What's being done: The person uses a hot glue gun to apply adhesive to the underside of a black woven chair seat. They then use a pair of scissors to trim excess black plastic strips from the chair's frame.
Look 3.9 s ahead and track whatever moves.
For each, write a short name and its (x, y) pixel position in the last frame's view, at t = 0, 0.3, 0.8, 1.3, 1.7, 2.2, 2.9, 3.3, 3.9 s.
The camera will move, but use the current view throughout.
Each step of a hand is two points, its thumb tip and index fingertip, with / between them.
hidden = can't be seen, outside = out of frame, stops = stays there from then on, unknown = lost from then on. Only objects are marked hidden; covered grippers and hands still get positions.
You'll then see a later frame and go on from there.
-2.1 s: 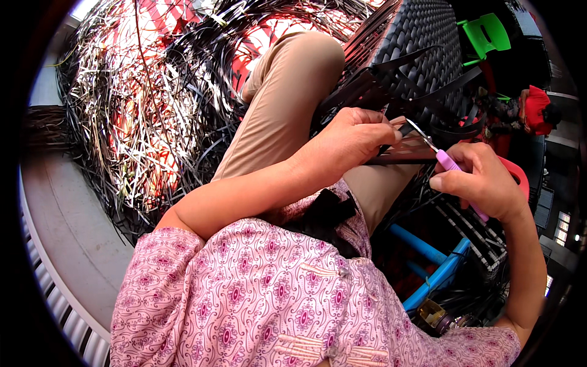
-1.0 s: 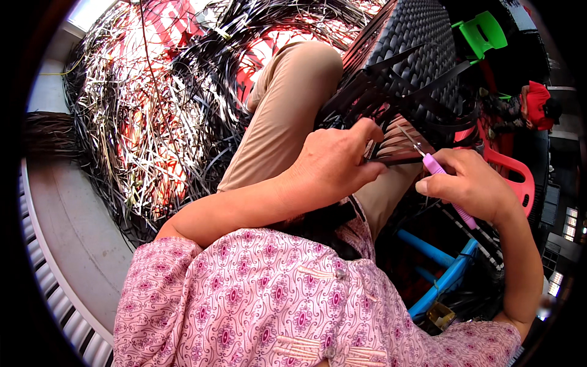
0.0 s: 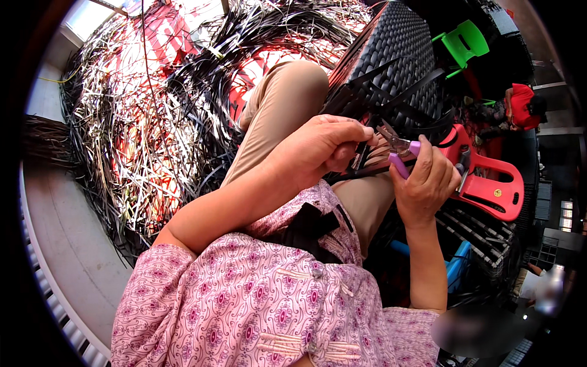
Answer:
small scissors with pink-purple handles: (403, 152) (396, 143) (397, 141) (386, 159) (397, 160) (389, 154) (389, 146) (386, 131) (388, 129)
left hand: (368, 129)/(373, 142) (368, 130)/(374, 142) (363, 128)/(368, 142) (357, 168)/(351, 182) (348, 160)/(332, 146) (350, 140)/(345, 139) (357, 133)/(367, 144) stops
right hand: (395, 160)/(424, 136) (394, 150)/(420, 131) (404, 155)/(423, 129) (390, 169)/(411, 139) (395, 168)/(426, 139) (387, 161)/(416, 134) (389, 157)/(414, 127) (386, 142)/(409, 110) (398, 138)/(410, 108)

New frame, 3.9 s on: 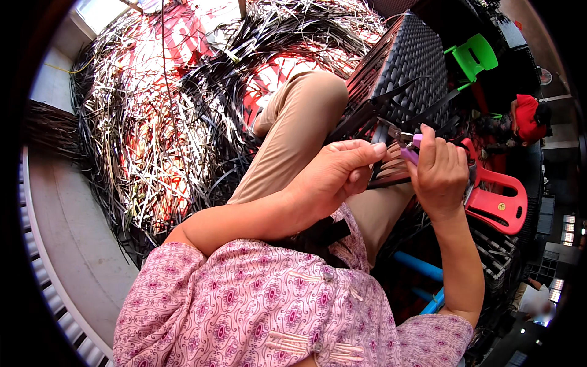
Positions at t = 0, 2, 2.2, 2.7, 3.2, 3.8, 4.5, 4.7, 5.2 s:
left hand: (381, 145)/(386, 158) (372, 158)/(361, 180) (354, 128)/(341, 140) (379, 131)/(375, 146) (373, 130)/(384, 143) (372, 128)/(385, 140) (378, 130)/(388, 141) (380, 132)/(390, 144) (367, 130)/(381, 145)
right hand: (414, 152)/(428, 125) (412, 148)/(425, 129) (413, 147)/(425, 125) (408, 153)/(424, 123) (405, 151)/(424, 126) (415, 150)/(430, 128) (415, 136)/(425, 123) (408, 138)/(425, 125) (422, 134)/(428, 125)

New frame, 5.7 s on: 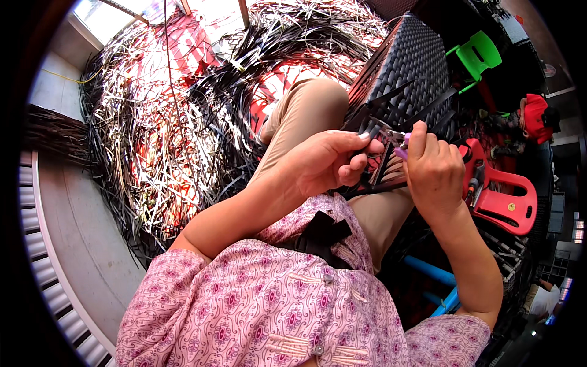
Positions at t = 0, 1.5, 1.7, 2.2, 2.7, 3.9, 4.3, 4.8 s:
small scissors with pink-purple handles: (398, 141) (352, 185) (316, 178) (293, 142) (300, 125) (333, 105) (326, 101) (330, 101)
left hand: (362, 135)/(377, 148) (322, 270)/(347, 161) (309, 258)/(322, 159) (271, 193)/(306, 142) (270, 152)/(302, 124) (314, 111)/(316, 103) (304, 107)/(313, 96) (313, 104)/(315, 101)
right hand: (412, 147)/(423, 124) (306, 225)/(363, 143) (283, 217)/(343, 143) (358, 158)/(367, 144) (354, 141)/(338, 145) (351, 142)/(335, 145) (355, 142)/(338, 149) unknown

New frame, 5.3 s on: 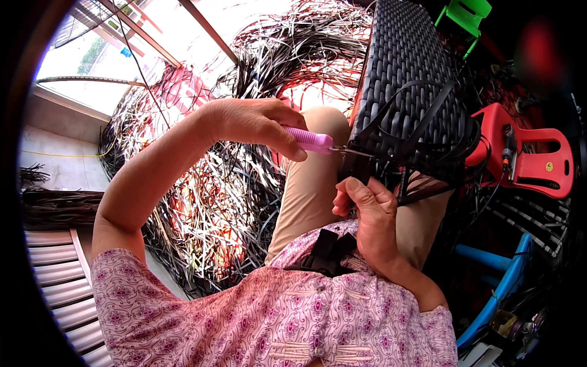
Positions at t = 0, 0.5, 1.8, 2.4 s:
left hand: (300, 161)/(305, 147) (299, 166)/(289, 149) (300, 169)/(309, 145) (305, 169)/(301, 149)
right hand: (353, 180)/(338, 189) (353, 180)/(338, 189) (358, 196)/(347, 210) (360, 196)/(349, 210)

